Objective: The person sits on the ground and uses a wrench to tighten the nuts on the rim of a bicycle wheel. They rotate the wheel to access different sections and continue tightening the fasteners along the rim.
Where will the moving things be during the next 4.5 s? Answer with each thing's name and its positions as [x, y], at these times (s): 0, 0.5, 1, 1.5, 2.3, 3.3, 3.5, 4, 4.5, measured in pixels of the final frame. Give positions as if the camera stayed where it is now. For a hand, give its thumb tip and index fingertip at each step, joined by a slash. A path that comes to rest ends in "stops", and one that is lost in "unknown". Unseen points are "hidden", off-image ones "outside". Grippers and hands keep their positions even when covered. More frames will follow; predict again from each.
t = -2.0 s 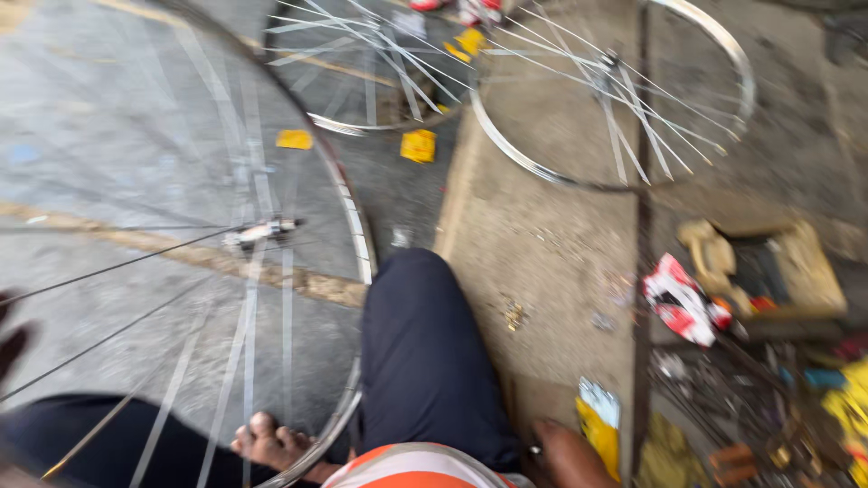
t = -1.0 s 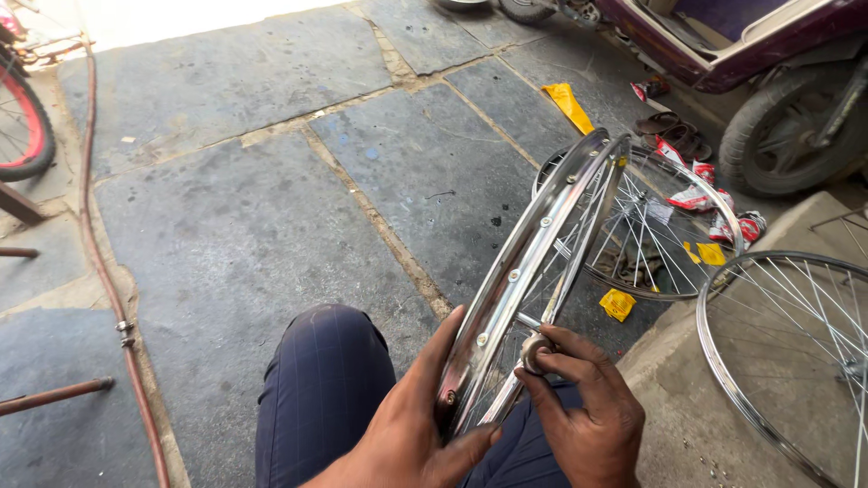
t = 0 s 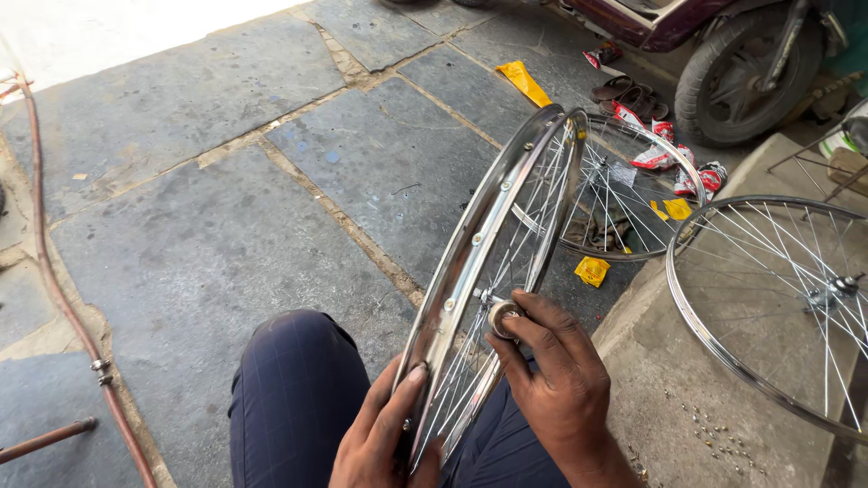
chrome spoked bicycle wheel: [488, 291] [493, 287] [487, 280] [484, 279] [487, 278] [488, 269] [492, 264] [484, 267] [479, 262]
small round metal spoke wrench: [505, 319] [497, 303] [474, 297] [472, 297] [478, 288] hidden hidden hidden hidden
left hand: [431, 431]/[418, 358] [420, 383]/[427, 282] [417, 387]/[424, 284] [411, 386]/[418, 285] [414, 387]/[420, 285] [424, 387]/[433, 290] [421, 387]/[435, 294] [411, 391]/[431, 300] [410, 392]/[421, 294]
right hand: [488, 338]/[508, 316] [482, 326]/[497, 303] [470, 317]/[475, 296] [464, 321]/[472, 298] [461, 314]/[478, 289] [467, 295]/[458, 285] [442, 301]/[457, 268] [433, 307]/[446, 279] [420, 303]/[424, 271]

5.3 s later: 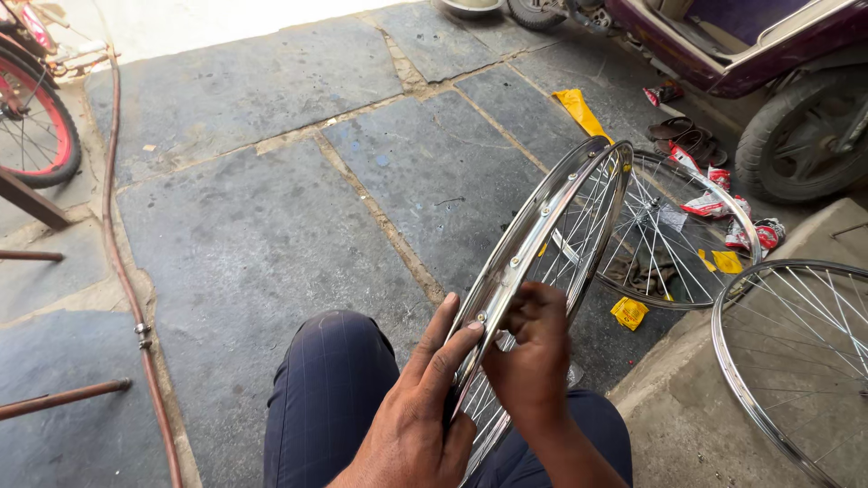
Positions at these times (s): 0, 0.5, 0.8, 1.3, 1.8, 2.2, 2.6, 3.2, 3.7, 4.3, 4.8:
chrome spoked bicycle wheel: [540, 291] [543, 286] [545, 285] [543, 284] [538, 292] [550, 288] [543, 292] [528, 288] [524, 283] stops
left hand: [448, 420]/[475, 328] [452, 417]/[477, 331] [456, 415]/[479, 332] [448, 416]/[479, 335] [455, 416]/[473, 337] [461, 409]/[469, 349] [470, 396]/[489, 333] [466, 409]/[470, 349] [461, 413]/[469, 343] stops
right hand: [474, 329]/[497, 294] [476, 326]/[497, 298] [485, 355]/[496, 322] [484, 350]/[479, 304] [488, 352]/[489, 313] [508, 350]/[517, 337] [517, 356]/[521, 334] [485, 358]/[486, 321] [488, 346]/[509, 312] [483, 328]/[503, 324] [475, 329]/[500, 301]

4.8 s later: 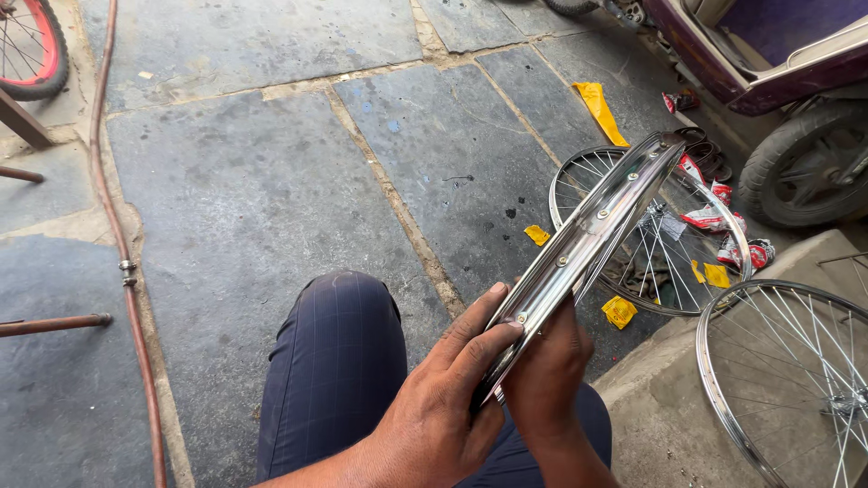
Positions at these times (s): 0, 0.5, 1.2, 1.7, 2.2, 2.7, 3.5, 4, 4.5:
chrome spoked bicycle wheel: [576, 268] [584, 268] [602, 276] [603, 335] [609, 320] [588, 305] [619, 295] [631, 311] [621, 298]
left hand: [488, 400]/[511, 328] [491, 398]/[515, 328] [521, 400]/[538, 322] [616, 425]/[592, 281] [624, 425]/[573, 292] [562, 446]/[587, 364] [575, 395]/[594, 310] [631, 364]/[593, 233] [621, 358]/[579, 233]
right hand: [502, 311]/[532, 286] [521, 314]/[549, 314] [529, 342]/[537, 296] [600, 327]/[620, 292] [608, 308]/[614, 306] [582, 324]/[604, 307] [580, 305]/[572, 291] [592, 277]/[580, 261] [578, 270]/[570, 258]

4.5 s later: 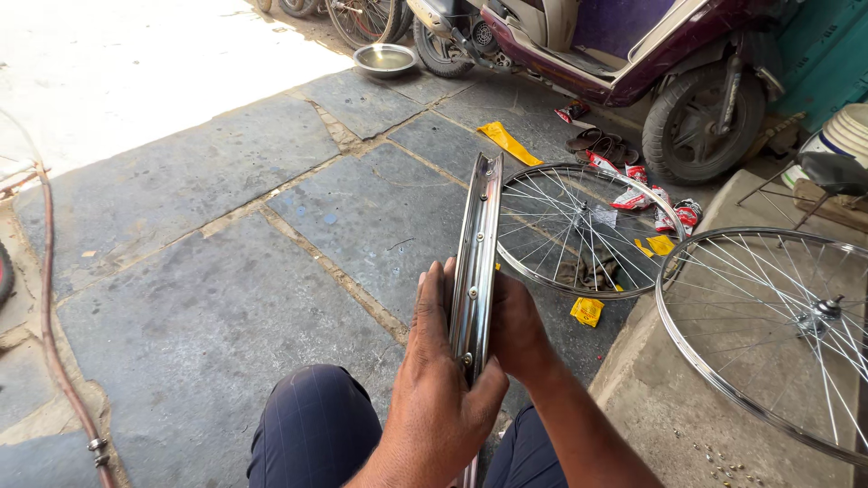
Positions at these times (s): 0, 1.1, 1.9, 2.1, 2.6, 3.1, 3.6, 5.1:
chrome spoked bicycle wheel: [472, 309] [459, 283] [445, 288] [453, 288] stops
left hand: [490, 359]/[421, 269] [463, 364]/[447, 305] [459, 366]/[391, 284] [466, 366]/[383, 284] [469, 370]/[398, 284] [468, 375]/[407, 287] [463, 377]/[409, 287] [458, 385]/[412, 289]
right hand: [465, 293]/[458, 285] [459, 308]/[462, 281] [454, 318]/[450, 287] [446, 293]/[446, 274] [462, 290]/[461, 277] [448, 301]/[439, 286] [457, 319]/[458, 282] [457, 324]/[438, 289]

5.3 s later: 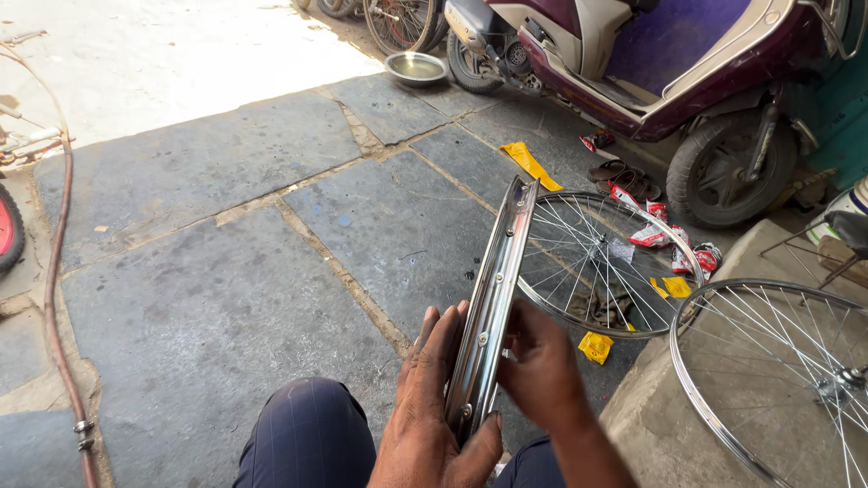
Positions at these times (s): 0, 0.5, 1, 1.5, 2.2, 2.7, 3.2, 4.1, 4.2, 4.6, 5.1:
chrome spoked bicycle wheel: [490, 323] [488, 323] [490, 316] [492, 311] [520, 327] [517, 338] [519, 332] [537, 341] [534, 338] [526, 336] [526, 339]
left hand: [486, 421]/[445, 311] [481, 426]/[444, 315] [480, 424]/[446, 315] [478, 427]/[445, 317] [510, 431]/[468, 324] [510, 457]/[470, 374] [498, 452]/[501, 368] [535, 443]/[477, 325] [529, 442]/[474, 328] [518, 436]/[468, 328] [514, 434]/[468, 330]
right hand: [483, 341]/[484, 315] [480, 345]/[487, 312] [487, 362]/[474, 320] [491, 357]/[485, 327] [508, 358]/[506, 323] [507, 356]/[512, 335] [523, 351]/[510, 344] [533, 338]/[533, 324] [536, 371]/[541, 342] [517, 351]/[523, 336] [519, 337]/[524, 327]

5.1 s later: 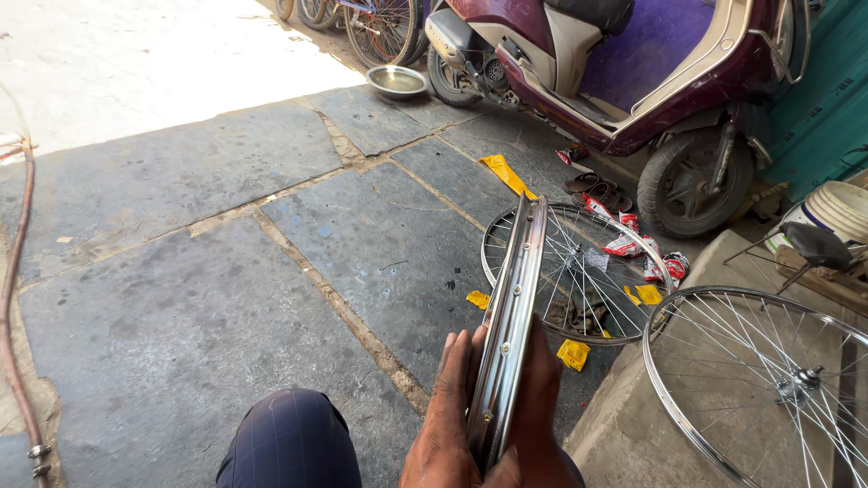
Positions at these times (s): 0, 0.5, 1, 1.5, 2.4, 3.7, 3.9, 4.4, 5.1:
chrome spoked bicycle wheel: [507, 342] [507, 339] [503, 341] [500, 342] [498, 327] [507, 338] [506, 337] [491, 334] [487, 330]
left hand: [497, 435]/[452, 335] [491, 421]/[450, 339] [495, 426]/[451, 343] [483, 434]/[483, 388] [501, 412]/[446, 306] [494, 427]/[452, 322] [497, 430]/[455, 324] [483, 424]/[438, 320] [471, 432]/[435, 322]
right hand: [501, 342]/[505, 332] [505, 340]/[520, 333] [498, 371]/[506, 328] [484, 395]/[487, 381] [492, 335]/[502, 314] [478, 372]/[480, 323] [484, 368]/[495, 331] [469, 327]/[462, 317] [485, 350]/[480, 328]

